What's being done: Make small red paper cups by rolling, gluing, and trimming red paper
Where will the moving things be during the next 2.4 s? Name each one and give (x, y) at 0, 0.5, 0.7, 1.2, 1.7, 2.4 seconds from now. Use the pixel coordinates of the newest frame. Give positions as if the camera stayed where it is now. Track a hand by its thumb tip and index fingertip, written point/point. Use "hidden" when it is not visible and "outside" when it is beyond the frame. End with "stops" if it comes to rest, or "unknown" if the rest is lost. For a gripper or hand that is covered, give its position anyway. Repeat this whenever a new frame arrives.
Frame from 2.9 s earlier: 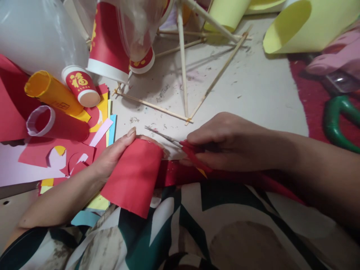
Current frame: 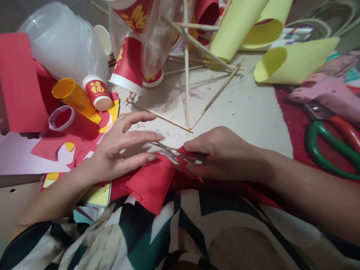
handmade red paper cup: (153, 183) (153, 183) (153, 183) (151, 186) (143, 142) (144, 146)
small red-handled scissors: (178, 154) (181, 164) (186, 153) (187, 143) (189, 141) (197, 133)
left hand: (154, 158)/(162, 140) (148, 159)/(152, 159) (117, 126)/(117, 131) (130, 200)/(150, 168) (137, 142)/(146, 129) (157, 175)/(128, 109)
right hand: (181, 162)/(201, 164) (190, 174)/(211, 173) (190, 165)/(219, 163) (184, 161)/(218, 156) (182, 160)/(213, 159) (179, 156)/(211, 154)

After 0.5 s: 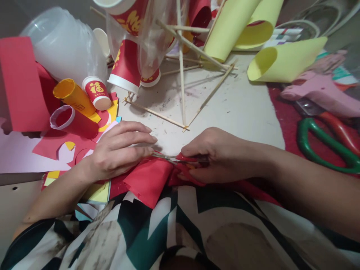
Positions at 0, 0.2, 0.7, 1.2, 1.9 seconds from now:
handmade red paper cup: (149, 181) (149, 181) (148, 180) (141, 140) (142, 143)
small red-handled scissors: (177, 160) (182, 148) (183, 139) (184, 137) (190, 129)
left hand: (145, 155)/(148, 155) (116, 123)/(115, 128) (128, 194)/(147, 163) (135, 139)/(144, 127) (154, 170)/(125, 107)
right hand: (186, 169)/(206, 168) (185, 160)/(213, 158) (180, 156)/(211, 151) (177, 155)/(207, 154) (174, 150)/(204, 149)

